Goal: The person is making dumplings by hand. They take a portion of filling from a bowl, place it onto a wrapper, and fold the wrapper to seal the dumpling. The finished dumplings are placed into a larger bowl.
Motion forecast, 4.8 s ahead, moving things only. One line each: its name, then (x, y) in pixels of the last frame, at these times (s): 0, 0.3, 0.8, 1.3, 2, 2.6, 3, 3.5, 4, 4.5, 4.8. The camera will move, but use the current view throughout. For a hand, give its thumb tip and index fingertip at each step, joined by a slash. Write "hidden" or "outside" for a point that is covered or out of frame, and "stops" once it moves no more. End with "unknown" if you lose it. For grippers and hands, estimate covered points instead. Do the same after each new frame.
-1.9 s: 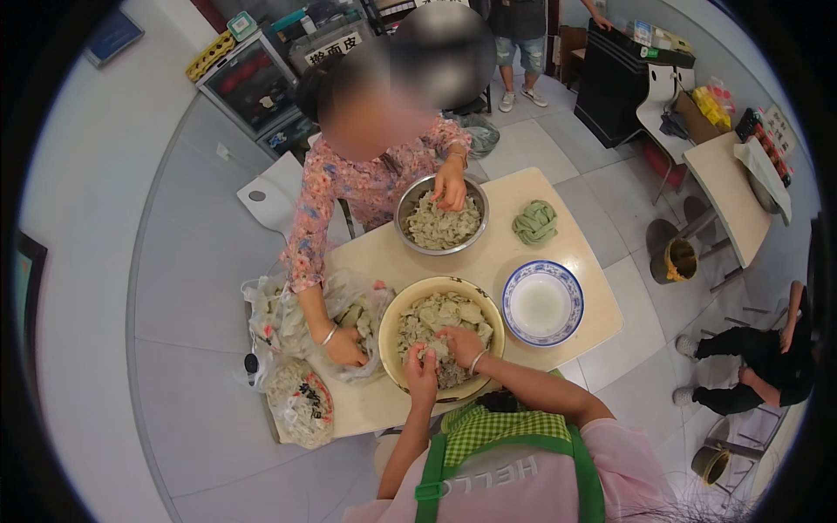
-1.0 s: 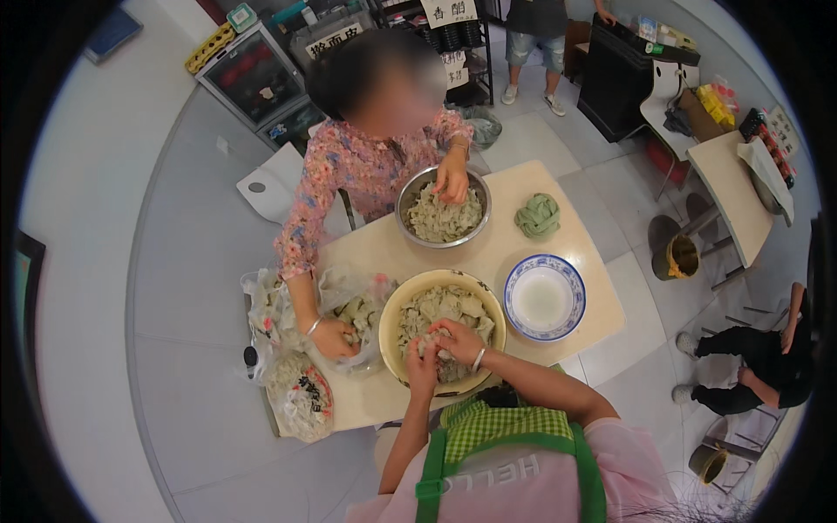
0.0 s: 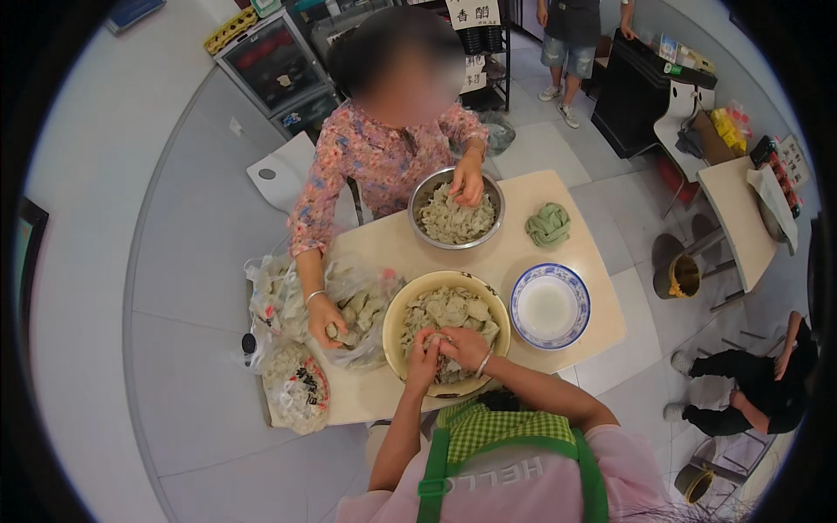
pale dough-like piece: (434, 341) (436, 342) (418, 342) (427, 346) (431, 346) (437, 340) (433, 340) (430, 343) (418, 353) (432, 346) (434, 342)
left hand: (431, 334)/(437, 340) (430, 338)/(438, 344) (421, 343)/(420, 337) (430, 344)/(425, 341) (428, 341)/(432, 348) (426, 341)/(428, 344) (432, 346)/(432, 352) (426, 341)/(425, 342) (418, 345)/(424, 347) (431, 341)/(427, 340) (433, 343)/(430, 342)
right hand: (438, 344)/(445, 340) (435, 343)/(446, 342) (442, 327)/(441, 326) (435, 345)/(439, 330) (435, 346)/(439, 336) (437, 341)/(435, 335) (441, 338)/(436, 333) (438, 342)/(444, 329) (447, 331)/(446, 324) (436, 344)/(443, 342) (437, 345)/(445, 340)

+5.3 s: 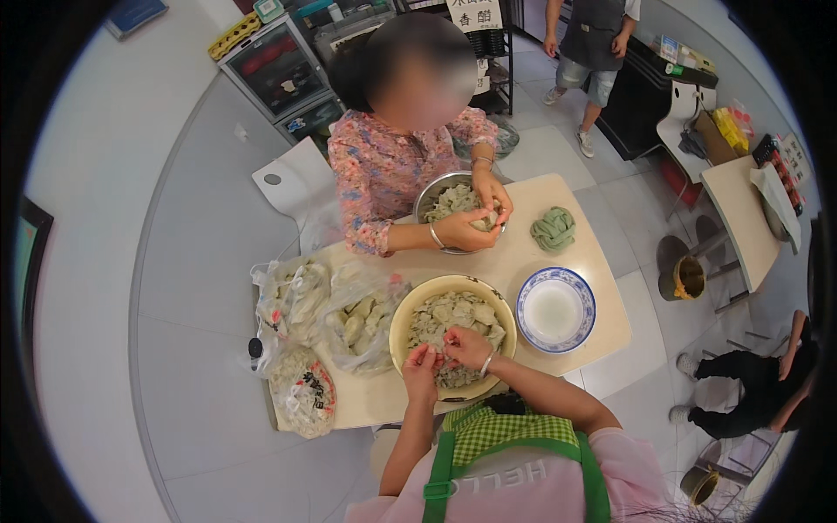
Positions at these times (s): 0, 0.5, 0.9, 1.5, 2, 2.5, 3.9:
pale dough-like piece: hidden hidden hidden hidden hidden (435, 328) (438, 351)
left hand: (433, 348)/(431, 343) (437, 352)/(436, 354) (426, 351)/(425, 351) (425, 348)/(415, 327) (434, 354)/(419, 330) (435, 333)/(431, 323) (434, 348)/(444, 352)
right hand: (443, 350)/(447, 345) (441, 367)/(444, 363) (457, 342)/(457, 353) (467, 328)/(462, 319) (454, 322)/(448, 306) (447, 328)/(445, 318) (449, 330)/(440, 327)

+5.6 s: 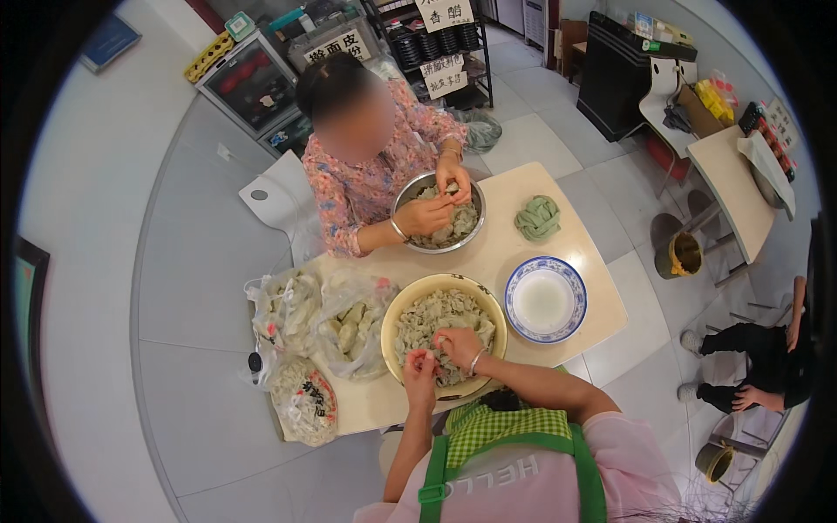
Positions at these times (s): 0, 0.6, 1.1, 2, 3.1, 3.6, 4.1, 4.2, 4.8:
left hand: (432, 352)/(432, 351) (424, 348)/(434, 350) (414, 348)/(420, 341) (424, 356)/(427, 359) (432, 335)/(421, 317) (433, 328)/(428, 321) (433, 322)/(425, 310) (433, 323)/(425, 314) (412, 330)/(419, 330)
right hand: (440, 342)/(436, 340) (436, 345)/(437, 343) (442, 338)/(439, 339) (430, 357)/(433, 354) (441, 340)/(434, 314) (441, 317)/(439, 307) (441, 327)/(444, 322) (441, 329)/(444, 325) (436, 329)/(433, 342)

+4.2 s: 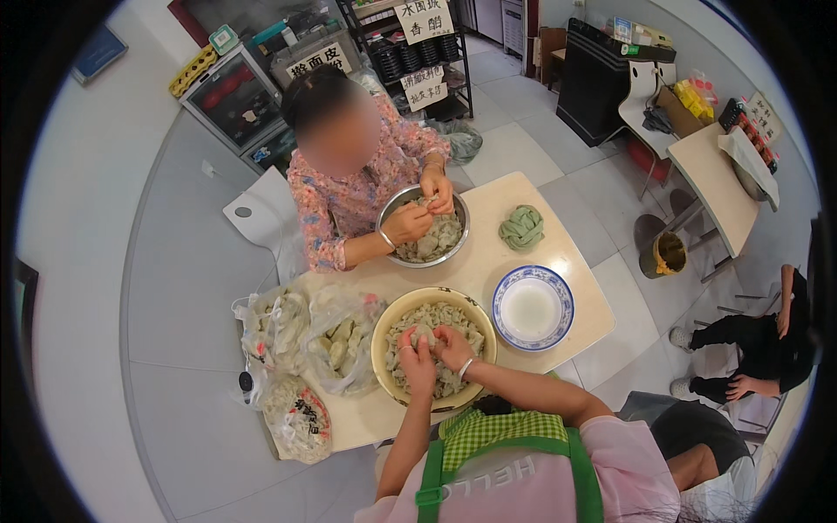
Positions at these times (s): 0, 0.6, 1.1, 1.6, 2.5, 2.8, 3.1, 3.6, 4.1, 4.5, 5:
left hand: (422, 337)/(413, 329) (401, 345)/(408, 344) (414, 353)/(417, 355) (421, 355)/(420, 354) (426, 361)/(414, 352) (425, 363)/(414, 355) (425, 361)/(417, 357) (421, 357)/(421, 360) (413, 357)/(414, 365) (425, 359)/(430, 368) (424, 354)/(425, 354)
right hand: (430, 343)/(432, 339) (425, 342)/(423, 356) (424, 347)/(424, 340) (427, 356)/(429, 350) (431, 358)/(431, 347) (431, 362)/(428, 350) (430, 360)/(429, 348) (424, 360)/(424, 350) (427, 352)/(421, 345) (431, 353)/(429, 345) (429, 355)/(429, 350)

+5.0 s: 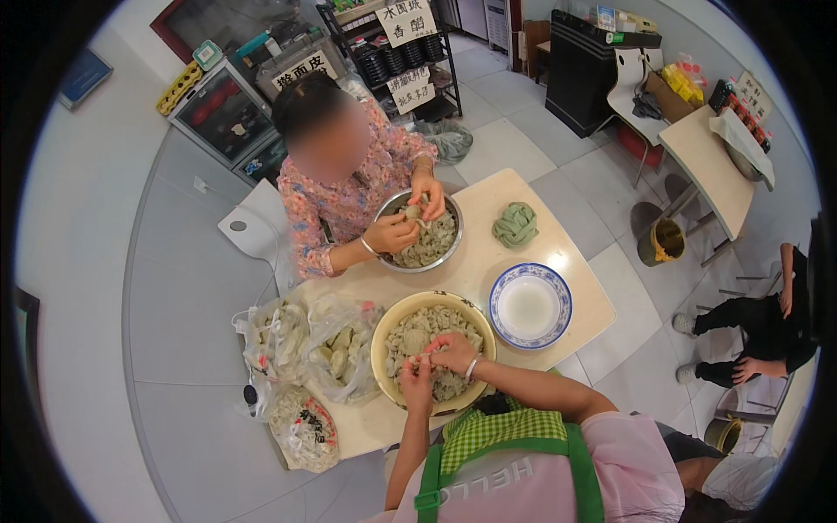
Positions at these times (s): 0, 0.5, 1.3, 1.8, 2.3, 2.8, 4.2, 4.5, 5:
pale dough-like piece: (424, 357) (409, 364) (407, 372) (430, 353) (427, 365) (425, 353) (423, 365) (420, 370) (424, 357)
right hand: (429, 358)/(429, 353) (430, 353)/(428, 346) (439, 339)/(438, 333) (436, 348)/(436, 342) (432, 337)/(437, 340) (431, 355)/(431, 347) (426, 363)/(426, 352) (432, 350)/(431, 343) (428, 363)/(431, 355)

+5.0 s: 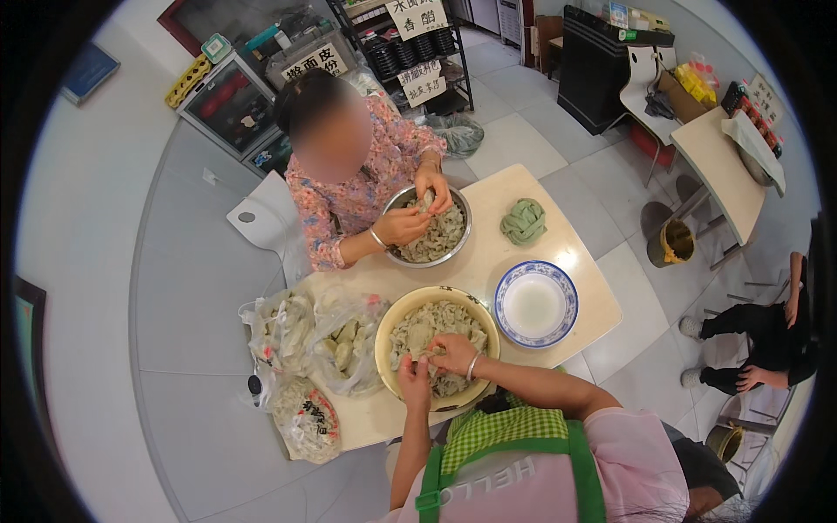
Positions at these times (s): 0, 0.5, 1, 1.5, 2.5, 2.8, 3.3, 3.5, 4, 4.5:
pale dough-like piece: (426, 353) (429, 348) (423, 358) (419, 364) (419, 361) (420, 365) (423, 356) (422, 360) (422, 371) (432, 369)
left hand: (425, 358)/(423, 356) (421, 360)/(419, 357) (429, 358)/(431, 367) (422, 359)/(420, 357) (420, 360)/(428, 368) (419, 363)/(428, 372) (426, 362)/(430, 367) (429, 365)/(429, 368) (407, 364)/(416, 367) (426, 372)/(434, 363)
right hand: (431, 359)/(433, 351) (434, 347)/(431, 343) (432, 350)/(435, 346) (431, 364)/(431, 355) (426, 361)/(424, 355) (438, 342)/(432, 335) (431, 359)/(427, 350) (430, 361)/(427, 353) (427, 362)/(424, 360) (440, 363)/(428, 361)

